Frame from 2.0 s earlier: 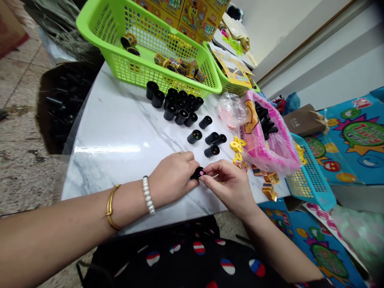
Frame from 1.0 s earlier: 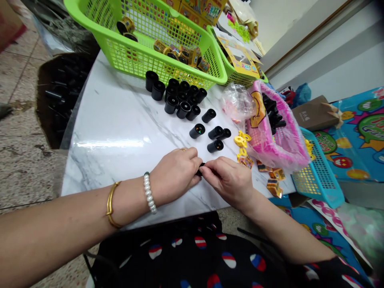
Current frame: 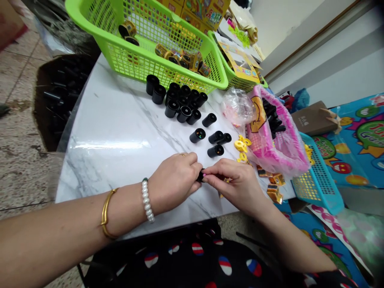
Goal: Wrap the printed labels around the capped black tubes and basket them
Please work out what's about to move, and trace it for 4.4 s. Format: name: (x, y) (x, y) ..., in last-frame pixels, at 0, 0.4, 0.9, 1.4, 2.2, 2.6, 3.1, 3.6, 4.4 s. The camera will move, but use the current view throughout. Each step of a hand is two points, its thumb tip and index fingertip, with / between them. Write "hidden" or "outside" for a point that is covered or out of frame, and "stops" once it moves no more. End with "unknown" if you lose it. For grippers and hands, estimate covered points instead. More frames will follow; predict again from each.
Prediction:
black plastic tube: (200, 176) (203, 175) (201, 175) (203, 176) (195, 161) (200, 166) (191, 164) (187, 166) (169, 124)
small pink plastic pin: (203, 173) (205, 174) hidden hidden hidden (215, 190) (215, 190) hidden hidden
left hand: (199, 181)/(197, 178) (199, 181)/(198, 177) (201, 182)/(198, 176) (202, 180)/(198, 177) (191, 166)/(190, 159) (199, 172)/(203, 164) (195, 168)/(199, 161) (187, 170)/(194, 159) (176, 132)/(172, 117)
right hand: (205, 175)/(203, 175) (211, 170)/(211, 167) (199, 171)/(207, 172) (213, 167)/(210, 168) (226, 185)/(222, 185) (219, 180)/(217, 178) (207, 219)/(198, 208) (189, 198)/(189, 201) (235, 165)/(234, 168)

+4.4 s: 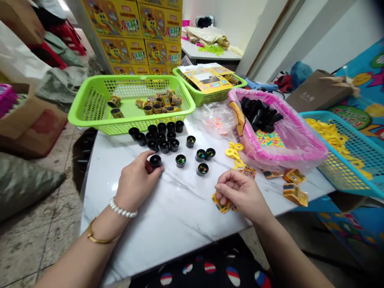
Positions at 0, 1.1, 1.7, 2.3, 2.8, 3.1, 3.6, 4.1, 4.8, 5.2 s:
black tube with colored beads: (181, 161) (191, 204) (190, 206) (190, 207) (190, 206) (190, 206) (183, 198) (173, 183) (166, 178) (166, 178)
black tube with colored beads: (202, 170) (202, 170) (202, 170) (202, 170) (202, 170) (202, 170) (202, 170) (202, 169) (194, 193) (192, 197)
small pink plastic pin: hidden hidden hidden hidden (194, 204) (191, 201) (186, 196) (174, 180) (166, 176) (166, 176)
left hand: (160, 167)/(155, 156) (189, 210)/(193, 199) (192, 211)/(196, 201) (190, 211)/(196, 206) (189, 214)/(197, 204) (192, 213)/(199, 208) (183, 204)/(189, 193) (175, 187)/(175, 174) (192, 199)/(196, 187) (188, 201)/(193, 191)
right hand: (214, 185)/(220, 186) (211, 207)/(210, 204) (194, 207)/(198, 209) (188, 203)/(197, 204) (192, 200)/(198, 201) (187, 205)/(194, 199) (194, 202)/(198, 196) (203, 175)/(205, 168) (199, 203)/(194, 189) (233, 157)/(232, 146)

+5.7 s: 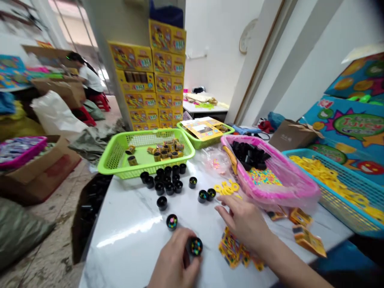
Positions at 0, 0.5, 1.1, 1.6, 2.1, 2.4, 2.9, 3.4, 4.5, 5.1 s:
black tube with colored beads: (194, 247) (197, 244) (201, 238) (200, 244) (202, 241) (201, 239) (201, 240) (200, 240) (202, 242) (203, 244)
left hand: (190, 255)/(197, 241) (197, 251)/(200, 238) (200, 245)/(203, 231) (197, 253)/(206, 239) (201, 250)/(205, 237) (200, 246)/(204, 235) (198, 248)/(205, 236) (198, 248)/(205, 238) (201, 251)/(206, 236) (203, 252)/(208, 240)
right hand: (221, 204)/(218, 199) (259, 210)/(254, 209) (268, 179)/(265, 180) (256, 180)/(260, 183) (257, 178)/(253, 173) (243, 176)/(239, 175) (229, 195)/(231, 195) (213, 161)/(215, 161) (216, 174)/(218, 175) (205, 240)/(202, 238)

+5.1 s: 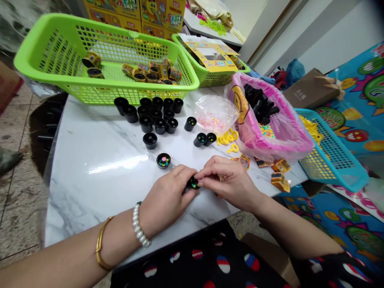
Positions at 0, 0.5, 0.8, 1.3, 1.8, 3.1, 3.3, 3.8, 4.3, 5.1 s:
black plastic tube: (150, 141) (150, 141) (150, 141) (150, 141) (150, 141) (150, 141) (150, 141) (150, 141) (150, 143) (205, 206)
black tube with colored beads: (193, 183) (193, 184) (194, 185) (194, 181) (195, 181) (184, 178) (193, 181) (190, 180) stops
small pink plastic pin: hidden hidden hidden hidden hidden hidden hidden hidden (215, 104) (216, 201)
left hand: (193, 189)/(199, 181) (193, 189)/(199, 181) (194, 188)/(199, 181) (194, 189)/(199, 183) (196, 187)/(201, 183) (184, 182)/(187, 172) (189, 188)/(195, 173) (136, 138)/(139, 127) (154, 150)/(154, 138) (203, 210)/(210, 199)
right hand: (199, 181)/(195, 179) (196, 182)/(194, 184) (192, 183)/(197, 180) (196, 179)/(199, 176) (191, 181)/(199, 175) (217, 123)/(213, 121) (217, 122)/(214, 120) (210, 120)/(214, 117) (217, 107)/(213, 108) (216, 205)/(216, 202)

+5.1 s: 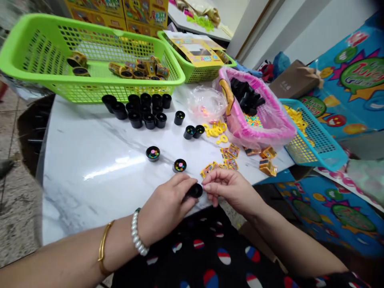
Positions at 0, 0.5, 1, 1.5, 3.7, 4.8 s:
black plastic tube: (194, 191) (194, 192) (194, 191) (196, 192) (184, 201) (125, 140)
left hand: (192, 195)/(199, 185) (194, 198)/(201, 190) (194, 198)/(201, 190) (195, 197)/(201, 191) (185, 215)/(189, 206) (130, 138)/(133, 136)
right hand: (202, 188)/(203, 187) (192, 191)/(196, 191) (192, 188)/(200, 187) (194, 187)/(202, 184) (195, 197)/(184, 194) (225, 177)/(218, 170)

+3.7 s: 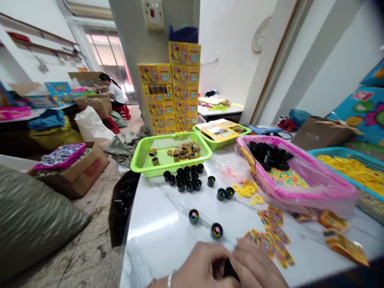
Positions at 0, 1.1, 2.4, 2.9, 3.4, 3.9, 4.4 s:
black plastic tube: (230, 270) (179, 199) (176, 207) (177, 203) (180, 210) stops
black tube with colored beads: (221, 194) (221, 194) (221, 194) (221, 194) (221, 194) (223, 187) (219, 184)
left hand: outside/(236, 279) (182, 198)/(183, 196) (180, 216)/(186, 207) (179, 212)/(183, 202) (179, 192)/(178, 196) (223, 195)/(220, 186) (221, 187)/(218, 180)
right hand: (239, 266)/(227, 257) (271, 244)/(261, 235) (177, 206)/(180, 201) (175, 194)/(180, 190) (274, 174)/(273, 175) (281, 182)/(274, 178) (281, 171)/(275, 170)

